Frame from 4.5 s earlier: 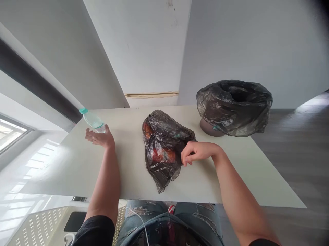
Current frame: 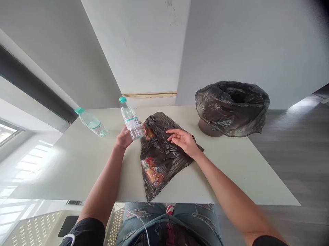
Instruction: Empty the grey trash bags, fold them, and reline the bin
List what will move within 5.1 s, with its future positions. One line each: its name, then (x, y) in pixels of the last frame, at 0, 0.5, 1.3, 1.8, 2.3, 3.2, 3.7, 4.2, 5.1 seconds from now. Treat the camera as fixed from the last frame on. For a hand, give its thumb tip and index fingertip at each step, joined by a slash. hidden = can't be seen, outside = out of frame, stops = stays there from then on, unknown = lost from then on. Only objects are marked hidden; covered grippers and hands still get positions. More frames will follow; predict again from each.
clear plastic bottle with teal cap: (131, 120) (125, 124) (125, 128) (128, 128) (110, 133) (74, 144) stops
orange soda can: (148, 132) (148, 132) (148, 132) (148, 132) (148, 132) (148, 132) (148, 132) (150, 132) (185, 145)
left hand: (129, 130)/(135, 118) (119, 122)/(129, 117) (115, 120)/(126, 118) (121, 121)/(126, 119) unknown
right hand: (172, 140)/(168, 132) (172, 140)/(168, 135) (172, 140)/(169, 138) (172, 139)/(170, 139) (173, 139)/(171, 139) (191, 158)/(192, 163) (180, 144)/(172, 144) (175, 137)/(177, 140) (186, 142)/(177, 138)

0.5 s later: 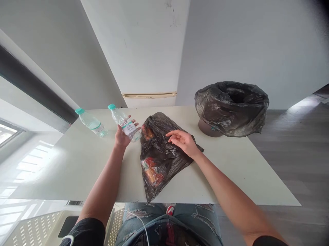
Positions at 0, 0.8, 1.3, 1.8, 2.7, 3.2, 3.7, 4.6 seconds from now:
clear plastic bottle with teal cap: (125, 124) (125, 128) (128, 128) (110, 133) (74, 145) stops
orange soda can: (148, 132) (148, 132) (148, 132) (148, 132) (148, 132) (148, 132) (150, 132) (185, 145)
right hand: (172, 140)/(168, 135) (172, 139)/(168, 138) (172, 139)/(169, 139) (173, 139)/(171, 139) (191, 158)/(192, 163) (179, 144)/(172, 144) (175, 136)/(176, 140) (186, 142)/(177, 138)

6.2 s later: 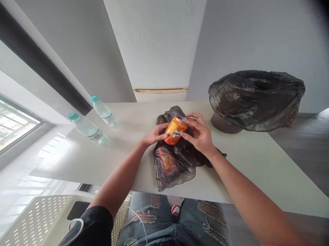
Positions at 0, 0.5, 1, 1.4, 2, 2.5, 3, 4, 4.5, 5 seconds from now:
orange soda can: (175, 131) (162, 114) (148, 112) (135, 113) (128, 116) (130, 116) (132, 115) stops
orange soda can: (167, 161) (167, 161) (167, 161) (167, 161) (167, 161) (167, 161) (167, 161) (167, 161) (171, 160) (176, 155)
translucent grey trash bag: (178, 152) (178, 152) (178, 152) (178, 152) (178, 152) (178, 152) (181, 146) (177, 138) stops
left hand: (168, 135)/(176, 128) (163, 122)/(149, 104) (152, 118)/(142, 104) (143, 117)/(130, 108) (134, 119)/(123, 111) (136, 119)/(126, 111) (138, 113)/(132, 109) (169, 141)/(166, 137) (166, 139)/(162, 137) (165, 140)/(164, 138)
right hand: (181, 134)/(183, 122) (178, 133)/(178, 123) (177, 134)/(175, 126) (176, 136)/(174, 131) (175, 140)/(172, 136) (175, 139)/(174, 139) (185, 125)/(190, 138) (175, 148)/(170, 140) (176, 178)/(158, 145) (179, 165)/(164, 140)

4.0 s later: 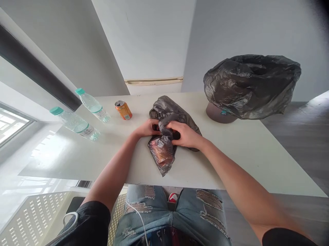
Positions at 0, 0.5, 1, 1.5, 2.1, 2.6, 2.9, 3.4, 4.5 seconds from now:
orange soda can: (161, 152) (162, 152) (166, 147) (183, 120) (172, 125) (168, 119) (156, 111) (152, 113) (151, 114)
translucent grey trash bag: (170, 130) (169, 129) (169, 128) (169, 136) (165, 139) stops
left hand: (163, 134)/(160, 130) (160, 132)/(156, 130) (159, 133)/(158, 131) (162, 129)/(160, 124) (166, 131)/(171, 121) (164, 124)/(168, 117) (151, 112)/(160, 110) (144, 105)/(156, 104) (142, 104)/(155, 103)
right hand: (169, 141)/(163, 132) (170, 170)/(152, 138) (172, 157)/(157, 133) (198, 107)/(172, 113) (177, 113)/(169, 120) (181, 110)/(167, 120) (176, 115)/(170, 124) (173, 118)/(170, 127) (171, 119)/(170, 127)

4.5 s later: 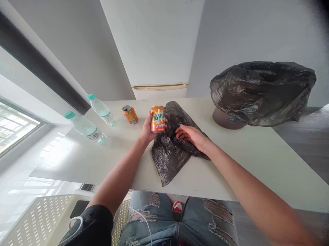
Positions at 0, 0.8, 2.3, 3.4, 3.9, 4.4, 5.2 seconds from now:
orange soda can: (158, 119) (160, 121) (169, 135) (138, 123) (122, 135) (121, 131) (121, 131)
translucent grey trash bag: (174, 144) (174, 144) (174, 144) hidden (171, 144) (173, 146) (171, 155)
left hand: (150, 109)/(162, 108) (156, 111)/(164, 111) (167, 135)/(179, 126) unknown
right hand: (178, 124)/(176, 132) (177, 124)/(176, 133) (175, 137)/(174, 131) (139, 129)/(138, 125) (119, 136)/(118, 134) (143, 130)/(144, 130) (189, 124)/(190, 116)

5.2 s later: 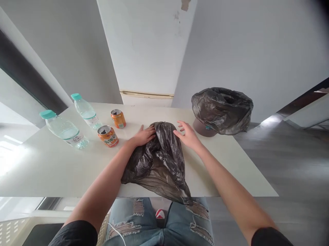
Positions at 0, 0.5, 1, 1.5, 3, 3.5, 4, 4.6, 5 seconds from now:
translucent grey trash bag: (158, 160) (161, 157) (160, 160) (163, 144) (163, 135) (162, 136) (161, 137) (158, 137) (156, 135)
left hand: (155, 135)/(159, 132) (155, 134)/(158, 128) (150, 130)/(150, 126) (149, 127)/(149, 123) (134, 125)/(133, 120) (134, 125)/(136, 120) (150, 133)/(148, 125) (148, 132)/(146, 124) (144, 128)/(142, 121)
right hand: (175, 132)/(176, 125) (186, 130)/(183, 125) (182, 127)/(181, 129) (189, 127)/(188, 126) (189, 128)/(189, 127) (188, 126)/(188, 127) (190, 125)/(189, 127) (180, 128)/(176, 120) (178, 131)/(179, 125)

